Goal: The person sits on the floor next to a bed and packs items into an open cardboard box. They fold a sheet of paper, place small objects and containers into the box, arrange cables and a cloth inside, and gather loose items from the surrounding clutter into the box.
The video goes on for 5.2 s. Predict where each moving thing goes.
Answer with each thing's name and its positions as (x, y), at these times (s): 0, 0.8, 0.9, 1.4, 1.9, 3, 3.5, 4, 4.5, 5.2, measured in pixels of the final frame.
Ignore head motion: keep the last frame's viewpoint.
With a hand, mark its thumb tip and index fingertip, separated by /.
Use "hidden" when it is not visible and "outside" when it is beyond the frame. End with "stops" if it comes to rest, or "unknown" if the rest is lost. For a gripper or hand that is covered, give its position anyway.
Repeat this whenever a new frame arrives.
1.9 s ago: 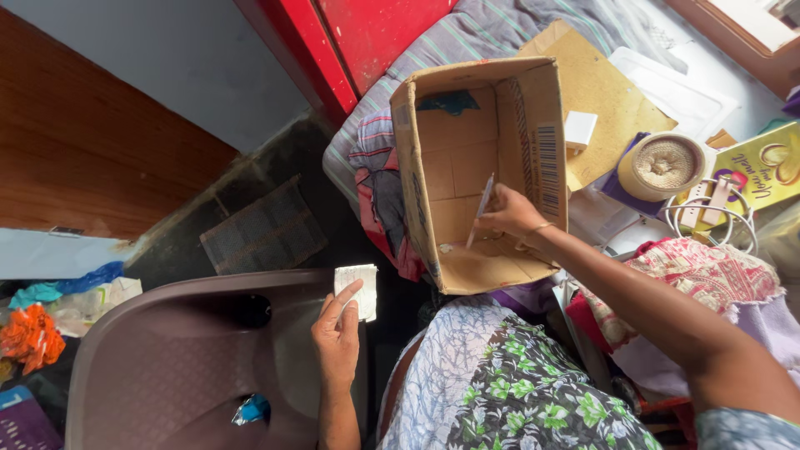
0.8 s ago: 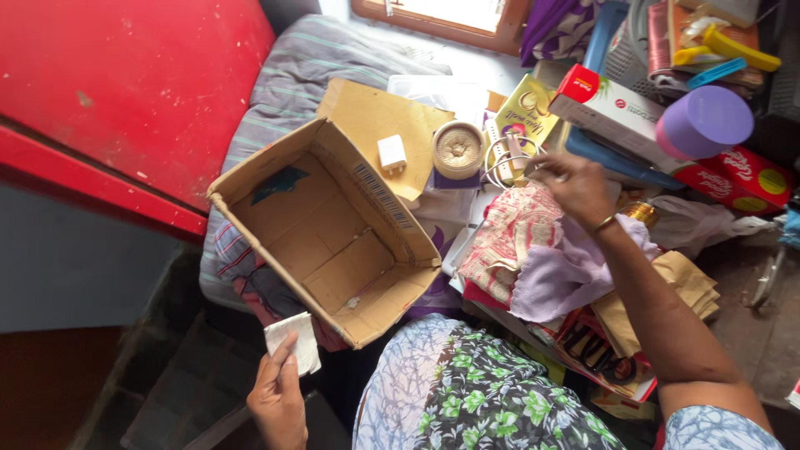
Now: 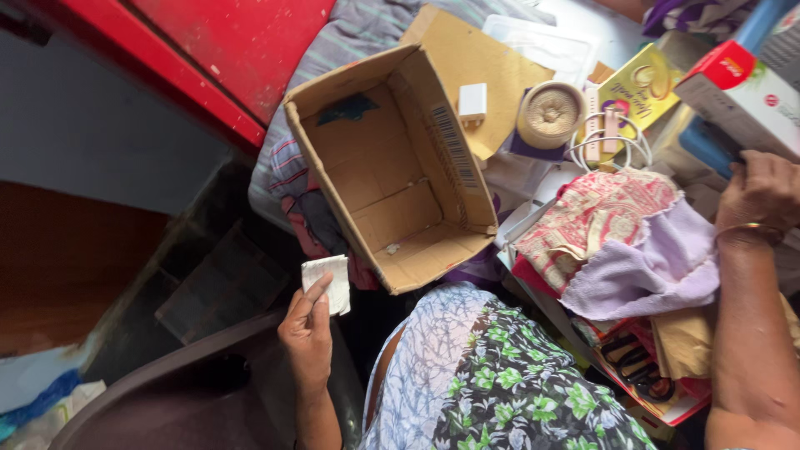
open cardboard box: (390, 169) (394, 173) (397, 173) (336, 178) (212, 306) (261, 286) (264, 254) (276, 250) (299, 282) (308, 286)
small folded white paper: (326, 284) (319, 256) (317, 249) hidden hidden hidden hidden hidden (221, 396) (222, 365)
left hand: (325, 296)/(329, 275) (358, 267)/(319, 248) (379, 264)/(326, 249) (302, 284)/(301, 288) (239, 412)/(236, 390) (298, 374)/(296, 373) (304, 372)/(294, 371) (284, 382)/(262, 381) (251, 406)/(240, 403) (243, 384)/(230, 374)
right hand: (738, 183)/(742, 172) (486, 206)/(486, 186) (469, 223)/(474, 194) (429, 238)/(428, 215) (436, 199)/(428, 201) (356, 221)/(338, 212) (333, 258)/(317, 263) (352, 241)/(340, 239) (349, 229)/(343, 241) (351, 231)/(345, 225)

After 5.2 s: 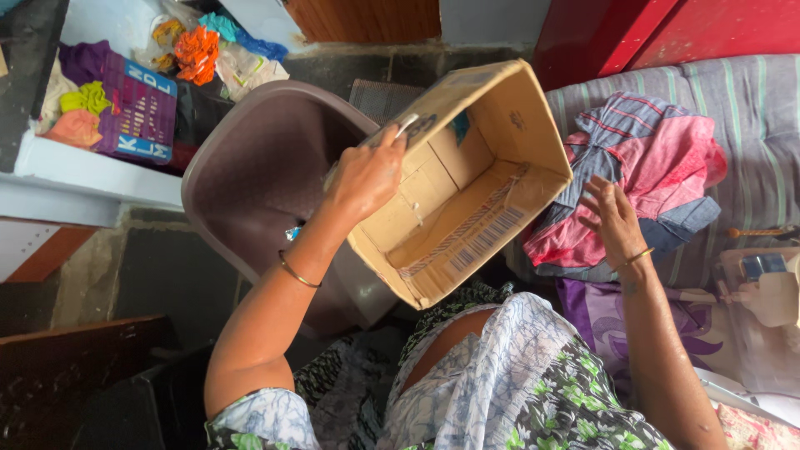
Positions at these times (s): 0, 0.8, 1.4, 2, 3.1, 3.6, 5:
open cardboard box: (452, 181) (561, 175) (614, 172) (695, 181) (697, 197) (710, 191) (696, 171)
small folded white paper: (405, 124) (630, 59) (528, 48) (708, 45) (679, 65) (703, 65) (689, 61)
left hand: (395, 158)/(397, 138) (573, 151)/(630, 62) (546, 145)/(531, 50) (671, 152)/(693, 49) (642, 165)/(670, 66) (648, 171)/(693, 72) (640, 167)/(684, 63)
right hand: (608, 187)/(594, 177) (605, 222)/(602, 214) (658, 234)/(651, 228) (695, 199)/(692, 187) (699, 59)/(707, 57) (550, 158)/(559, 129) (634, 167)/(640, 160)

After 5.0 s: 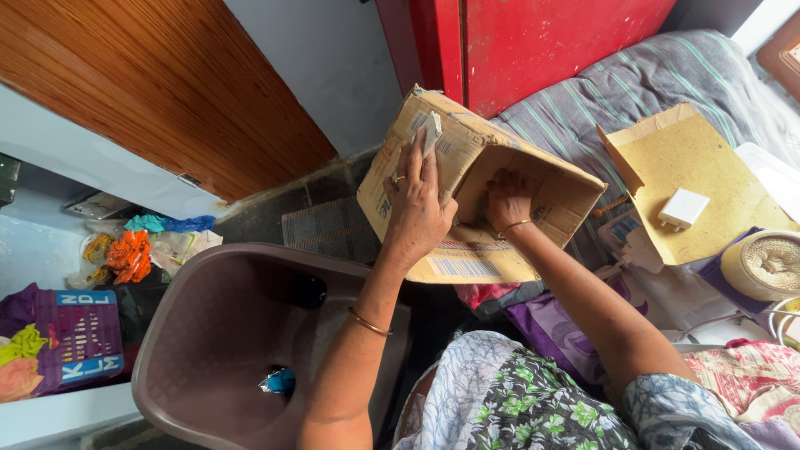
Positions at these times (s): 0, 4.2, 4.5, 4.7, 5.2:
open cardboard box: (478, 188) hidden (451, 164) (444, 179) (445, 178)
small folded white paper: (430, 131) hidden (389, 106) (394, 113) (400, 119)
right hand: (481, 194)/(483, 187) outside outside outside (499, 217)/(491, 208)

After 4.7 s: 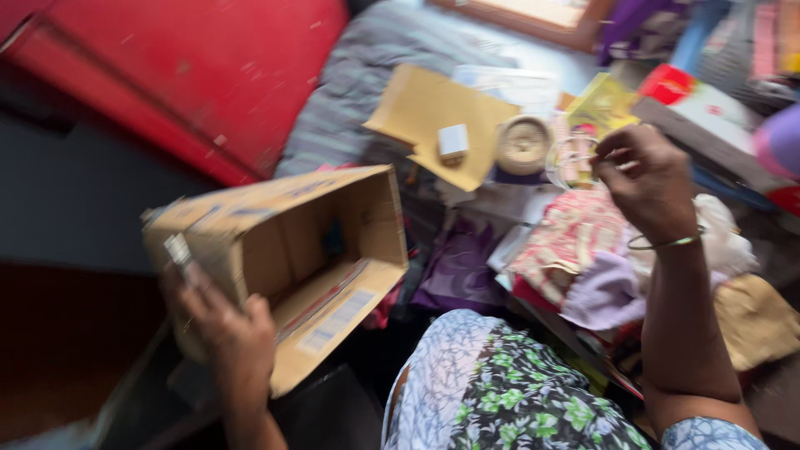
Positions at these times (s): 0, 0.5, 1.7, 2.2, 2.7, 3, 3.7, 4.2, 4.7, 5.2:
open cardboard box: (285, 269) (284, 270) (274, 246) (278, 245) (286, 256) (284, 254) (286, 254) (284, 258) (276, 263) (270, 285)
small folded white paper: (178, 251) (188, 253) (191, 235) (201, 235) (208, 243) (206, 242) (204, 240) (203, 243) (191, 251) (127, 312)
teal scrap: (332, 238) (332, 238) hidden hidden hidden hidden hidden hidden hidden (384, 245)
left hand: (250, 296)/(182, 262) (262, 292)/(188, 262) (264, 276)/(192, 244) (279, 275)/(205, 247) (287, 282)/(213, 257) (284, 281)/(209, 254) (285, 279)/(211, 254) (282, 282)/(211, 256) (270, 290)/(199, 264) (182, 341)/(135, 318)
right hand: (591, 164)/(597, 157) (367, 244)/(354, 240) (323, 245)/(318, 245) (323, 251)/(312, 254) (325, 260)/(310, 262) (323, 259)/(312, 261) (330, 263)/(332, 260) (336, 263)/(339, 258) (330, 242)/(323, 243) (375, 242)/(368, 233)

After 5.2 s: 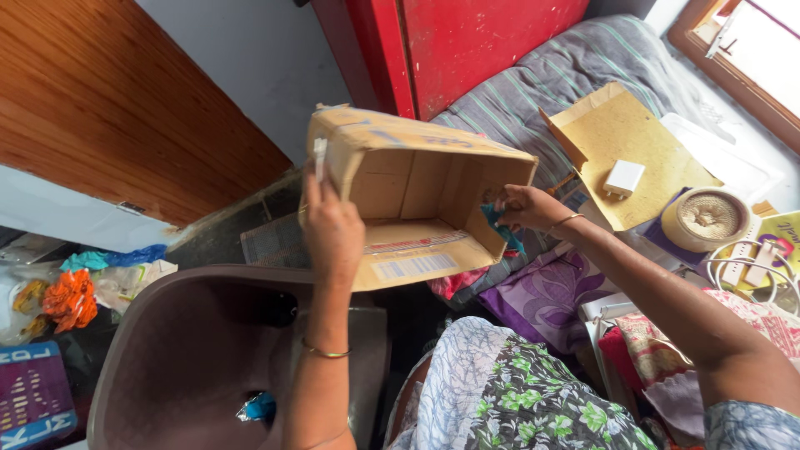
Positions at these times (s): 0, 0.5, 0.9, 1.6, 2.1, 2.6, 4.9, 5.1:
open cardboard box: (419, 198) (209, 178) (99, 191) (409, 88) (460, 94) (439, 109) (426, 112) (426, 112)
small folded white paper: (320, 155) (175, 274) (25, 335) hidden hidden hidden (457, 258) (467, 264)
teal scrap: (502, 228) (531, 252) (532, 256) (544, 290) (568, 283) (570, 283) hidden hidden
left hand: (339, 199)/(321, 163) (196, 283)/(157, 270) (68, 330)/(2, 342) (334, 170)/(322, 167) (408, 125)/(399, 128) (384, 132)/(381, 132) (419, 244)/(458, 254) (425, 244)/(467, 258)
right hand: (498, 220)/(495, 210) (532, 248)/(539, 231) (534, 251)/(541, 234) (545, 287)/(544, 276) (580, 284)/(591, 272) (579, 275)/(591, 267) outside (666, 324)/(665, 304)

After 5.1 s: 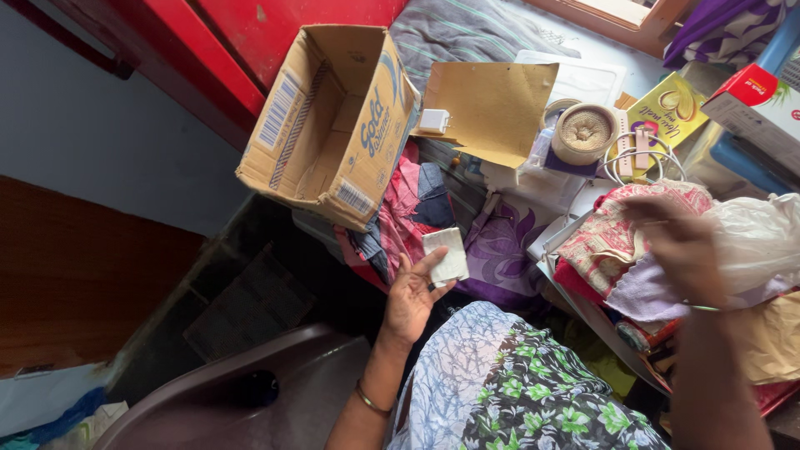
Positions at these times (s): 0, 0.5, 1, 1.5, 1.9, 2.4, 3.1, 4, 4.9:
open cardboard box: (330, 125) (330, 125) (330, 125) (330, 125) (346, 116) (322, 147) (384, 171) (403, 168) (411, 170)
small folded white paper: (446, 256) (454, 266) (482, 239) (508, 137) (485, 136) hidden hidden (423, 198) (386, 175)
tan paper sheet: (488, 110) (488, 110) (488, 110) (488, 110) (501, 104) (489, 77) (374, 35) (400, 186) (402, 198)
left hand: (398, 256)/(443, 250) (397, 274)/(430, 261) (381, 302)/(370, 297) (384, 204)/(338, 169) (375, 177)/(362, 168) (353, 228)/(333, 223) (382, 272)/(371, 260) (388, 268)/(385, 261) (385, 276)/(383, 265)
right hand: (637, 227)/(628, 210) (465, 274)/(477, 261) (492, 243)/(501, 228) (519, 158)/(512, 151) (492, 144)/(496, 145) (529, 48)/(531, 44) (510, 46)/(500, 48) (435, 189)/(436, 191) (390, 180)/(362, 153)

